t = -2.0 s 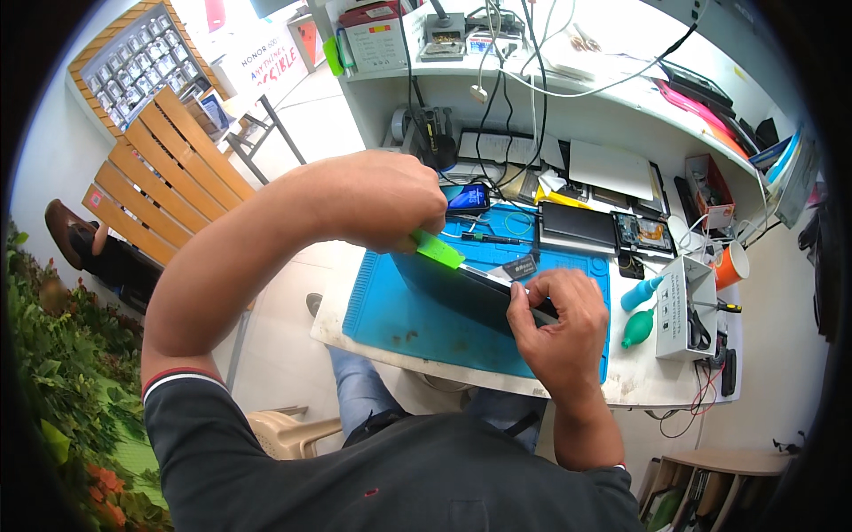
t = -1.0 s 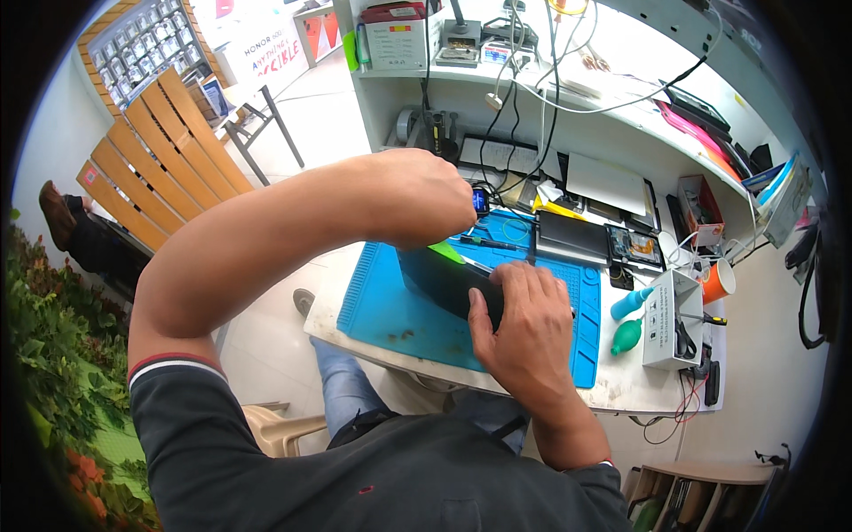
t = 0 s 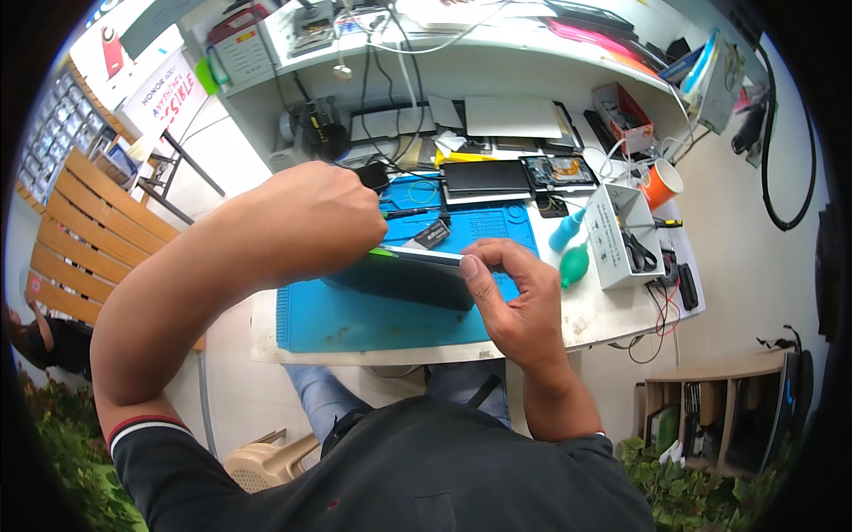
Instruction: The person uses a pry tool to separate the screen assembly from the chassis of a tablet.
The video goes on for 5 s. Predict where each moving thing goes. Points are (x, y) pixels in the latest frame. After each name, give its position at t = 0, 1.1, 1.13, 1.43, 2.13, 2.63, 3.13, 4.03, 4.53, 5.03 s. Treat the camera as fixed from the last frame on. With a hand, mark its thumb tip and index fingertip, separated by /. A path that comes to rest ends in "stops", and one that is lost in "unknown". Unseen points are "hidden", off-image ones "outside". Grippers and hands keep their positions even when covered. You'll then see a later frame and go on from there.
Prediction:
black tablet: (406, 277) (445, 290) (445, 291) (446, 294) (453, 302) (448, 302) (399, 236) (334, 259) (342, 252) (345, 259)
green plastic pry card: (381, 251) (495, 268) (497, 269) (504, 275) (497, 292) (493, 294) (462, 195) (294, 207) (327, 197) (323, 220)
left hand: (325, 232)/(325, 241) (463, 262)/(456, 242) (465, 262)/(459, 242) (476, 267)/(473, 248) (468, 282)/(461, 270) (465, 280)/(460, 275) (418, 190)/(423, 177) (281, 229)/(280, 223) (305, 211)/(301, 204) (308, 235)/(303, 220)
right hand: (465, 264)/(469, 265) (466, 305)/(470, 287) (465, 306)/(469, 288) (466, 308)/(467, 290) (466, 313)/(471, 295) (459, 309)/(466, 291) (466, 245)/(479, 239) (375, 211)/(378, 203) (395, 265)/(401, 214) (383, 287)/(397, 223)

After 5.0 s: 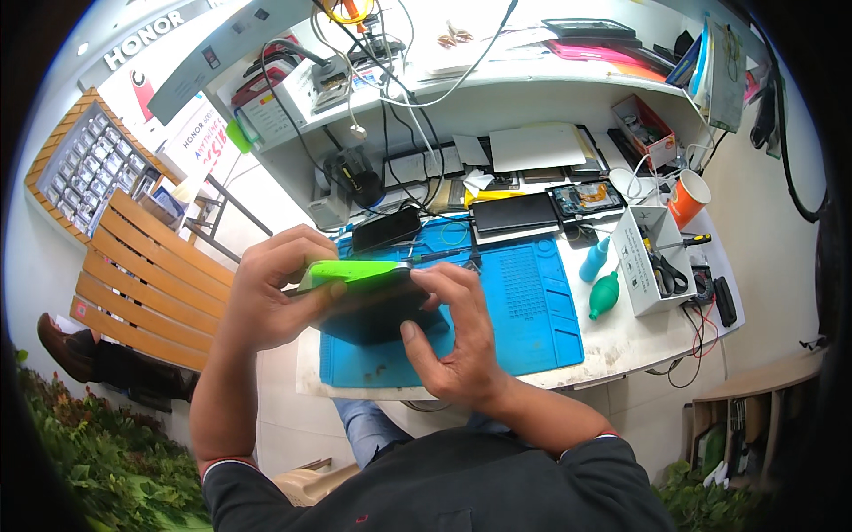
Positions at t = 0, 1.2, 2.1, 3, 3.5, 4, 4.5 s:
black tablet: (373, 306) (384, 334) (405, 327) (409, 310) stops
green plastic pry card: (351, 271) (334, 353) (399, 344) (353, 331) (384, 325) (428, 336) (431, 314)
left hand: (339, 285)/(334, 272) (339, 347)/(327, 338) (379, 338)/(389, 320) (363, 339)/(337, 287) (390, 348)/(369, 288) (388, 323)/(398, 299) (392, 318)/(402, 301)
right hand: (410, 330)/(417, 272) (416, 344)/(429, 339) (414, 339)/(424, 332) (413, 328)/(426, 328) (410, 331)/(423, 328) (414, 330)/(425, 323) (421, 329)/(428, 305)

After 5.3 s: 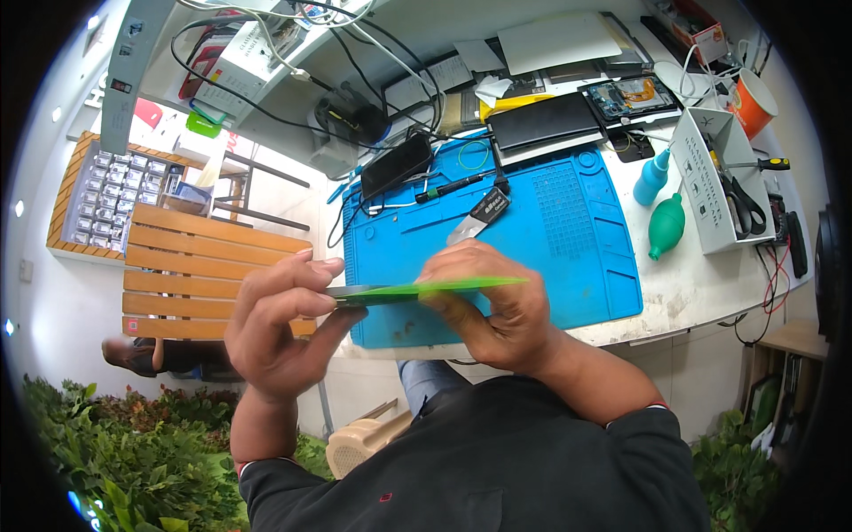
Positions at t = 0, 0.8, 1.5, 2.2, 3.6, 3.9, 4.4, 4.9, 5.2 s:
black tablet: (373, 294) (388, 308) (383, 310) (386, 308) (382, 272) stops
green plastic pry card: (439, 286) (485, 327) (491, 328) (495, 313) (464, 293) (472, 300) (477, 301) (477, 306) (474, 297)
left hand: (359, 309)/(327, 301) (341, 325)/(313, 320) (341, 327)/(316, 322) (333, 319)/(308, 314) (346, 282)/(324, 268) stops
right hand: (423, 305)/(425, 288) (466, 337)/(474, 314) (484, 339)/(476, 311) (477, 320)/(476, 306) (494, 309)/(502, 310) (489, 315)/(498, 315) (500, 320)/(511, 319) (504, 325)/(514, 325) (492, 310)/(502, 309)

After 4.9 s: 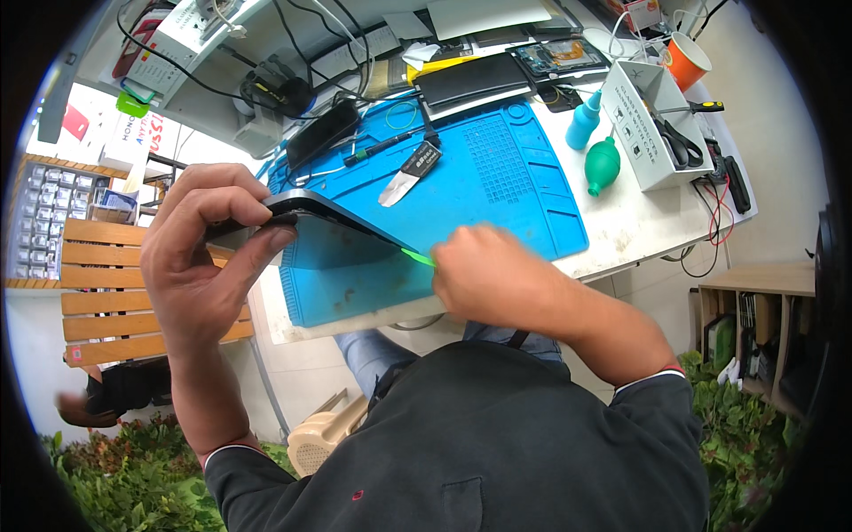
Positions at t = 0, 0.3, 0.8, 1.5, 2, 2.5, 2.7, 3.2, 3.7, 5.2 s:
black tablet: (324, 215) (325, 215) (323, 215) (331, 250) (335, 273) (335, 271) (327, 268) (323, 234) (300, 237) (307, 223)
green plastic pry card: (419, 258) (415, 248) (407, 250) (409, 267) (412, 285) (429, 283) (465, 269) (507, 230) (484, 217) (484, 217)
left hand: (283, 235)/(256, 218) (281, 236)/(255, 218) (281, 235)/(257, 218) (275, 271)/(250, 259) (283, 320)/(253, 321) (283, 316)/(255, 314) (276, 301)/(252, 294) (284, 257)/(262, 241) (295, 243)/(270, 228) (297, 257)/(283, 245)
right hand: (450, 276)/(460, 276) (436, 261)/(445, 260) (441, 267)/(438, 264) (433, 279)/(435, 274) (436, 288)/(436, 282) (446, 291)/(449, 285) (460, 276)/(469, 269) (468, 218)/(462, 186) (382, 252)/(315, 197) (315, 165)/(334, 150)

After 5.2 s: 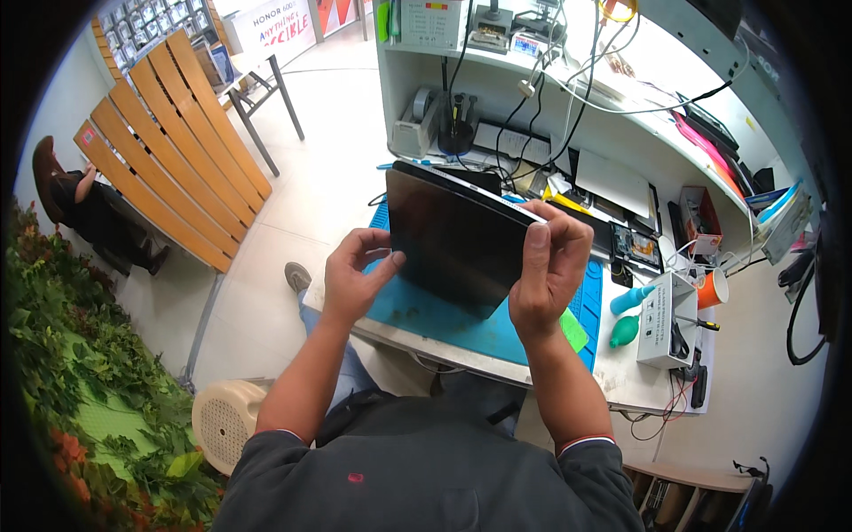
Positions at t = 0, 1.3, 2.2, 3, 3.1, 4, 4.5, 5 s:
black tablet: (455, 243) (510, 234) (516, 235) (498, 268) (499, 275) (491, 306) (475, 305) (466, 301)
left hand: (397, 255)/(388, 236) (424, 243)/(419, 236) (448, 222)/(443, 211) (460, 226)/(453, 218) (464, 231)/(457, 222) (453, 288)/(462, 279) (419, 265)/(431, 244) (363, 274)/(362, 262)
right hand: (534, 227)/(545, 228) (610, 225)/(614, 247) (616, 244)/(619, 262) (576, 290)/(566, 309) (575, 298)/(563, 315) (482, 352)/(513, 306) (473, 327)/(486, 295) (474, 321)/(483, 301)

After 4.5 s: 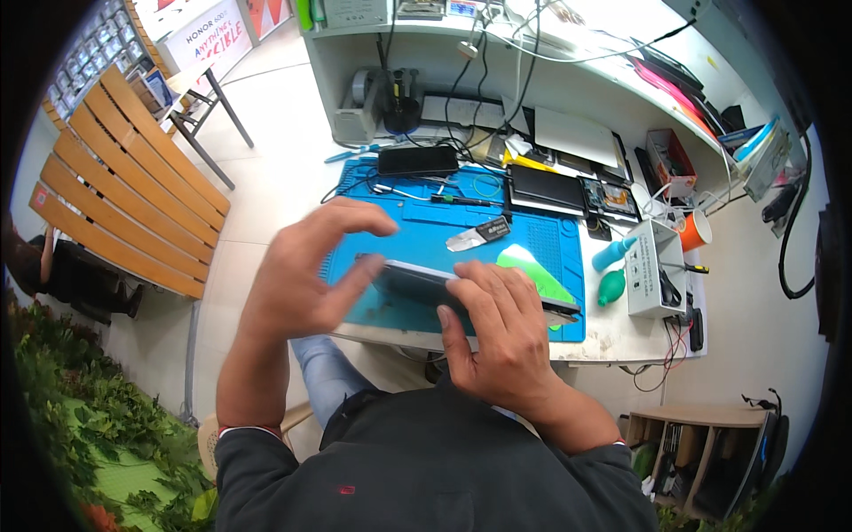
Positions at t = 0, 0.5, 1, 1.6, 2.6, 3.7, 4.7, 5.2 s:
black tablet: (446, 294) (435, 291) (509, 291) (516, 296) (447, 287) (432, 279) (433, 278) (425, 277)
green plastic pry card: (535, 278) (535, 278) (535, 278) (545, 293) (551, 283) hidden (537, 405) (311, 277)
left hand: (376, 263)/(384, 239) (323, 282)/(319, 270) (380, 365)/(384, 345) (557, 337)/(582, 304) (568, 310)/(569, 295) (585, 302)/(575, 293) (513, 404)/(535, 398) (303, 277)/(297, 262)
right hand: (448, 317)/(455, 282) (447, 311)/(452, 288) (439, 301)/(449, 291) (425, 285)/(432, 277) (441, 268)/(451, 250) (441, 262)/(453, 241) (442, 268)/(454, 244) (431, 272)/(451, 275)

